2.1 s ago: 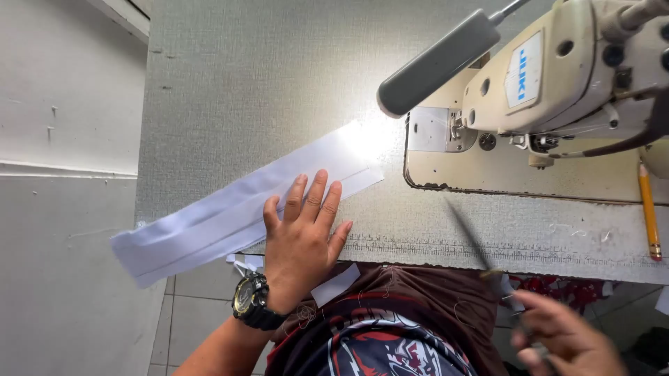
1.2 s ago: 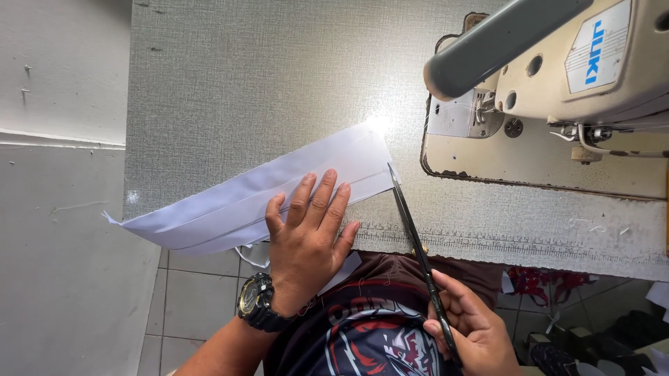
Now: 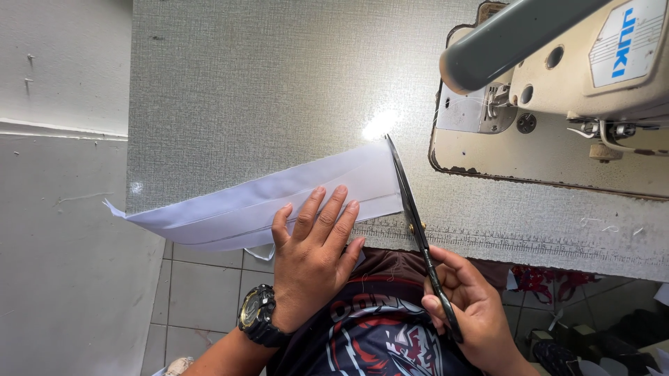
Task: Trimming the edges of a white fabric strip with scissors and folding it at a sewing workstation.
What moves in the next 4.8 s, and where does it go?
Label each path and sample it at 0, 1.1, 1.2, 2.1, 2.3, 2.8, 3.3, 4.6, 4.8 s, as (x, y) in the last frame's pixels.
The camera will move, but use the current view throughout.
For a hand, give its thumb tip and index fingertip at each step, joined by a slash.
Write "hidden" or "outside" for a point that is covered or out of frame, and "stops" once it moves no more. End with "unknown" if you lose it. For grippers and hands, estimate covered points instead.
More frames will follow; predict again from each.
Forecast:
white fabric strip: (263, 204) (309, 96) (312, 108) (335, 130) (336, 131) (335, 136) (336, 137) (342, 147) (345, 157)
black tailor's scissors: (419, 232) (462, 265) (490, 265) (526, 287) (461, 312) (438, 289) (437, 286) (427, 269) (417, 249)
thin white fabric offcut: hidden (454, 198) (452, 198) (577, 187) stops
left hand: (362, 234)/(356, 208) (404, 248)/(385, 206) (391, 256)/(366, 223) (356, 246)/(353, 251) (358, 243)/(355, 248) (358, 244)/(355, 251) (361, 248)/(357, 254) (365, 258)/(371, 255) (373, 280)/(381, 269)
right hand: (426, 298)/(428, 249) (479, 336)/(479, 286) (497, 341)/(506, 287) (538, 372)/(545, 314) outside/(484, 333) (457, 358)/(453, 306) (458, 358)/(455, 306) (444, 344)/(442, 292) (434, 333)/(434, 285)

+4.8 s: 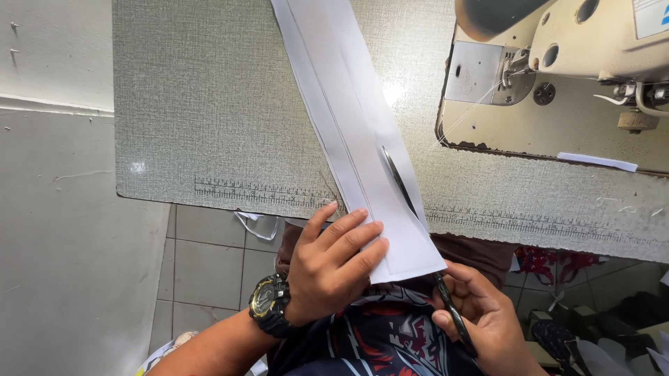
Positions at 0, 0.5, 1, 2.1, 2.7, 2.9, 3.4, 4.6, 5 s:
white fabric strip: (345, 125) (347, 130) (352, 133) (368, 179) (372, 182) (373, 184) (381, 203) (386, 247) (380, 253)
black tailor's scissors: (421, 228) (423, 228) (424, 230) (415, 219) (416, 218) (417, 221) (416, 215) (413, 214) (410, 213)
left hand: (373, 258)/(383, 246) (376, 272)/(386, 259) (352, 223)/(385, 197) (390, 277)/(403, 263) (381, 259)/(397, 239) (382, 258)/(396, 239) (382, 275)/(406, 259) (373, 262)/(387, 227) (358, 257)/(383, 238)
right hand: (436, 313)/(438, 264) (430, 304)/(431, 255) (431, 306)/(433, 257) (423, 298)/(429, 245) (428, 292)/(427, 241) (428, 295)/(430, 244) (424, 286)/(426, 239) stops

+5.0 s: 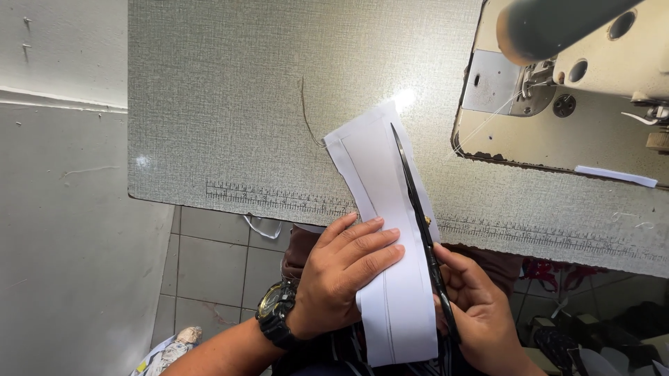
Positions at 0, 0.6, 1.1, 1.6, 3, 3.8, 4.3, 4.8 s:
white fabric strip: (397, 266) (372, 243) (227, 118) (282, 123) (281, 166) (287, 176) (265, 150) (202, 106)
black tailor's scissors: (423, 222) (424, 217) (467, 238) (448, 252) (451, 231) (452, 223) (451, 231) (571, 246)
left hand: (375, 270)/(400, 251) (352, 263)/(371, 222) (248, 38)/outside (334, 161)/(350, 144) (336, 192)/(353, 172) (343, 205)/(361, 188) (305, 174)/(310, 162) (196, 122)/(139, 88)
right hand: (433, 298)/(437, 248) (428, 290)/(434, 240) (474, 318)/(482, 264) (460, 330)/(462, 275) (454, 308)/(463, 255) (457, 297)/(462, 247) (453, 307)/(463, 254) (563, 329)/(589, 274)

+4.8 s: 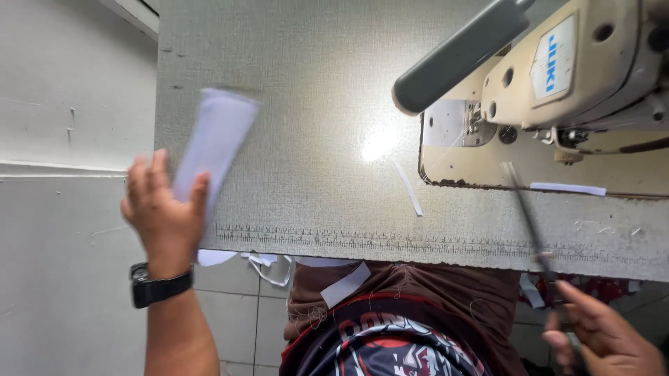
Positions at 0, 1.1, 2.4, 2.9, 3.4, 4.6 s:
white fabric strip: (209, 167) (263, 256) (458, 232) (446, 243) (486, 271) (557, 352)
black tailor's scissors: (542, 258) (668, 185) stops
left hand: (205, 180)/(161, 158) (299, 308)/(340, 260) (420, 266)/(433, 249) (432, 259)/(435, 251) (480, 281)/(474, 276) (555, 320)/(561, 296)
right hand: (551, 340)/(563, 283) (385, 360)/(364, 271) (487, 236)/(481, 234) (476, 246)/(468, 248) (496, 275)/(502, 241) (580, 349)/(561, 308)

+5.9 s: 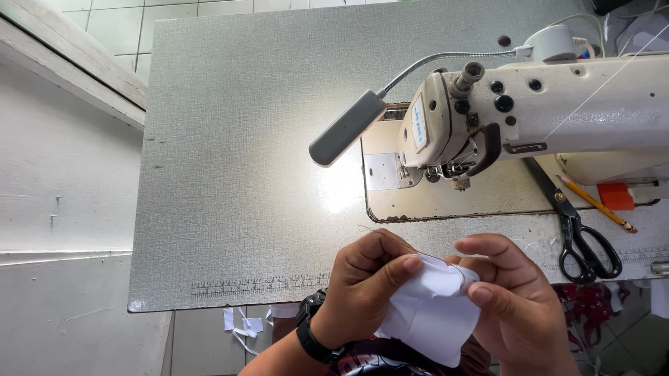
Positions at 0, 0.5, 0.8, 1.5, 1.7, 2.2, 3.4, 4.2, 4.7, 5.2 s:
white fabric strip: (431, 308) (422, 276) (421, 278) (416, 277) (413, 270) (418, 302) (454, 321) (462, 317) (541, 344) (450, 290)
left hand: (416, 259)/(411, 267) (406, 229)/(407, 233) (403, 232)/(404, 237) (388, 236)/(408, 220) (402, 261)/(407, 250) (436, 298)/(418, 286) (460, 311)/(440, 322) (456, 306)/(438, 318) (435, 350)/(436, 330) (247, 257)/(244, 240)
right hand: (475, 286)/(462, 246) (448, 256)/(442, 216) (454, 260)/(439, 222) (432, 271)/(438, 222) (419, 277)/(437, 231) (454, 260)/(448, 267) (477, 232)/(479, 252) (596, 232)/(559, 263) (641, 285)/(613, 270) unknown

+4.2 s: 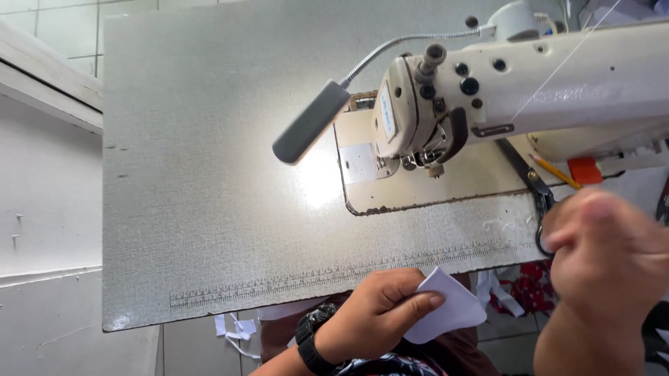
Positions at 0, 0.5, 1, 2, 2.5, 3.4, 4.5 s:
white fabric strip: (447, 308) (526, 329) (433, 284) (395, 318) (373, 296) (392, 315) (384, 287)
left hand: (441, 298)/(424, 311) (422, 345)/(422, 325) (219, 268)/(214, 252) (381, 353)/(375, 295) (346, 252)/(369, 235) (368, 275)/(372, 289) (385, 287)/(396, 280)
right hand: (572, 213)/(539, 246) (617, 261)/(590, 248) unknown

